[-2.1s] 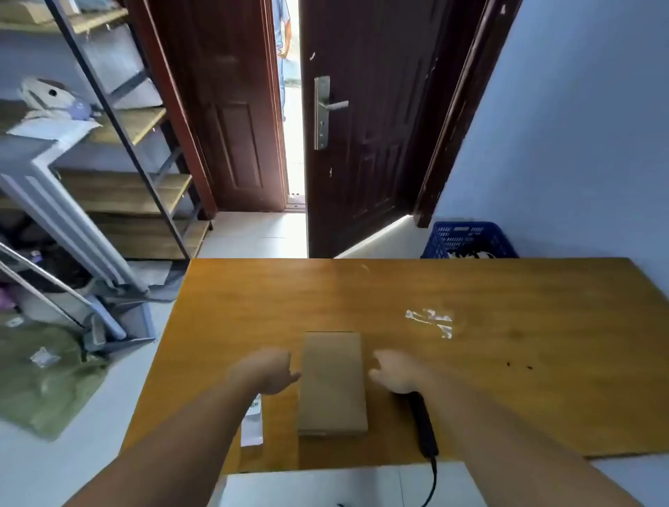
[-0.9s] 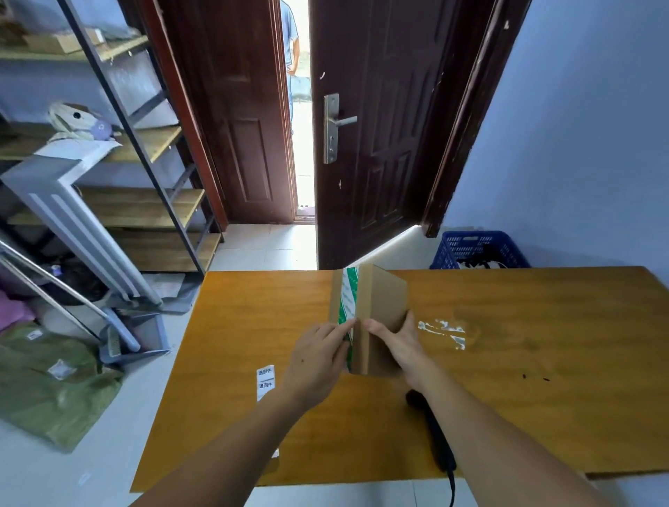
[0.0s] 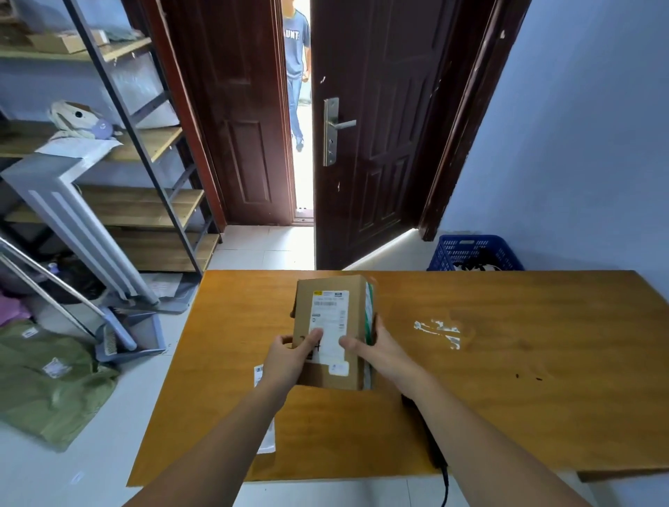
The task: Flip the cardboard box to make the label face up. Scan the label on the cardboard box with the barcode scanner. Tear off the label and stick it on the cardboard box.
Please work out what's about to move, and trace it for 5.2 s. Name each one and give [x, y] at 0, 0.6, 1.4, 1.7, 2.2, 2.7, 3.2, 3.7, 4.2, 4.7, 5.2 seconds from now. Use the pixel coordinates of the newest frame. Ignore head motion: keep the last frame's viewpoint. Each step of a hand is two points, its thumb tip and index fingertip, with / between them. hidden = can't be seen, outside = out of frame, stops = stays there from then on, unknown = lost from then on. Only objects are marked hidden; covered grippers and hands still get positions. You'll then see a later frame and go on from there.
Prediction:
cardboard box: [333, 331] [347, 394] [343, 400] stops
black barcode scanner: [428, 435] [428, 435] [427, 406] [423, 402] [378, 380] [391, 390] [450, 419] [447, 414] stops
left hand: [323, 329]/[300, 337] [330, 393]/[319, 386] [334, 410]/[315, 430] [333, 413]/[317, 435] [333, 413]/[317, 437] [330, 422]/[320, 427] [331, 418]/[318, 427] [334, 413]/[318, 437] [266, 403]/[257, 396] [258, 421]/[260, 396] [262, 428]/[260, 393]
right hand: [337, 339]/[361, 312] [359, 400]/[375, 393] [426, 417]/[450, 409] [419, 429]/[421, 423] [370, 398]/[375, 407] [384, 407]/[386, 413] [440, 430]/[446, 438] [433, 415]/[446, 425] [312, 375]/[312, 346] [265, 413]/[269, 408] [271, 410]/[270, 402]

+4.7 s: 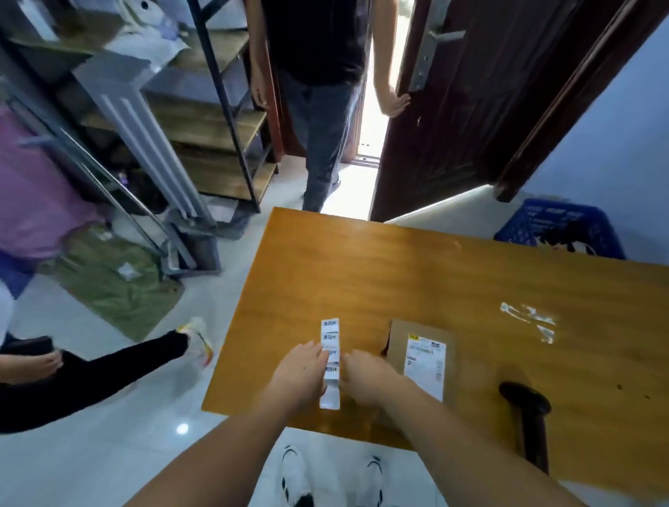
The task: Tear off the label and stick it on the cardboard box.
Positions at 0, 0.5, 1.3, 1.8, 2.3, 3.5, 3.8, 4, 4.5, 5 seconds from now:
cardboard box: [418, 374] [418, 374] [418, 374] [418, 374] [418, 374] [418, 374] [418, 374] [418, 374] [416, 375] [395, 307]
small white label sticker: hidden hidden [377, 334] [435, 343] [446, 335] [443, 337] [444, 338] [445, 338] [445, 340] [407, 250]
left hand: [326, 379]/[327, 353] [327, 384]/[326, 348] [370, 335]/[366, 350] [429, 342]/[428, 355] [442, 329]/[434, 340] [437, 324]/[427, 340] [435, 333]/[422, 340] [442, 332]/[426, 340] [412, 371]/[388, 373] [387, 306]/[358, 314]
right hand: [337, 376]/[339, 370] [338, 369]/[336, 360] [387, 342]/[387, 335] [445, 350]/[446, 353] [452, 335]/[455, 336] [451, 329]/[453, 334] [448, 333]/[451, 334] [457, 332]/[456, 334] [426, 384]/[432, 381] [416, 303]/[412, 295]

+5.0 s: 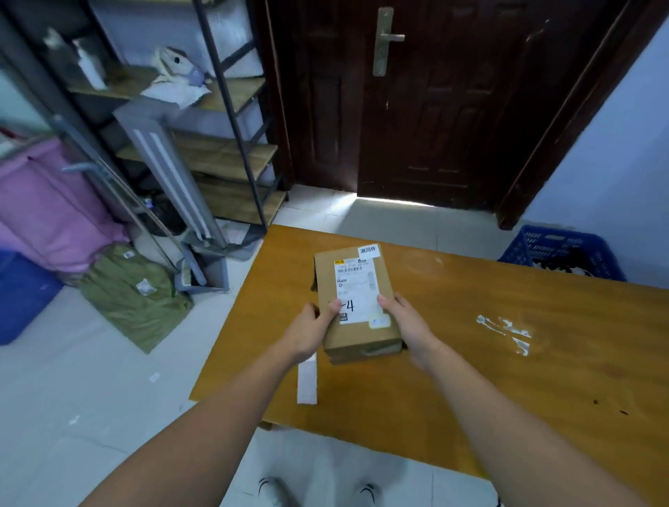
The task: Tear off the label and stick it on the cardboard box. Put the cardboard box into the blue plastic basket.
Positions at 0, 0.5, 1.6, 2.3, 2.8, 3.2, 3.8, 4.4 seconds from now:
cardboard box: [358, 302] [115, 269] outside outside outside outside outside outside
small white label sticker: [368, 252] [106, 190] outside outside outside outside outside outside
left hand: [344, 296]/[328, 310] [56, 268]/[107, 281] outside outside outside outside outside outside
right hand: [374, 298]/[377, 295] [122, 267]/[132, 274] outside outside outside outside outside outside

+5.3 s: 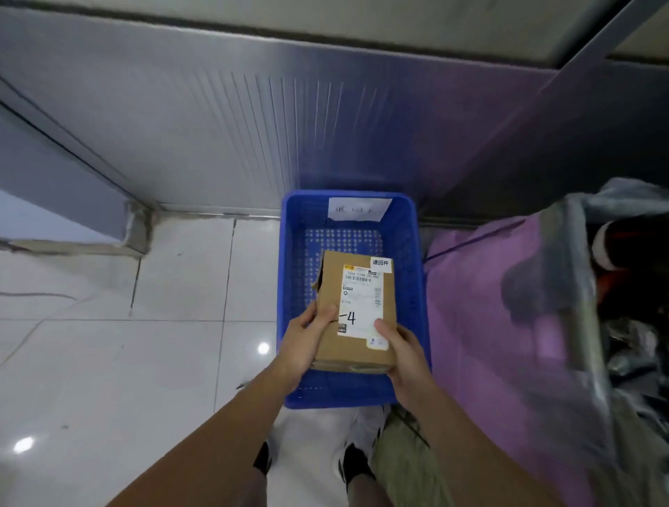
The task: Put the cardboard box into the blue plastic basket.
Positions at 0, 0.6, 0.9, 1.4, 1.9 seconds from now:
cardboard box: [355, 312] [335, 302] [335, 310] [333, 337] [322, 340]
small white label sticker: [380, 264] [352, 271] [353, 283] [349, 311] [338, 320]
left hand: [338, 304]/[338, 299] [323, 296]/[319, 297] [321, 308]/[319, 310] [321, 341]/[315, 344] [320, 347]/[310, 345]
right hand: [370, 326]/[380, 325] [345, 311]/[350, 312] [343, 321]/[346, 317] [344, 348]/[348, 349] [326, 360]/[330, 352]

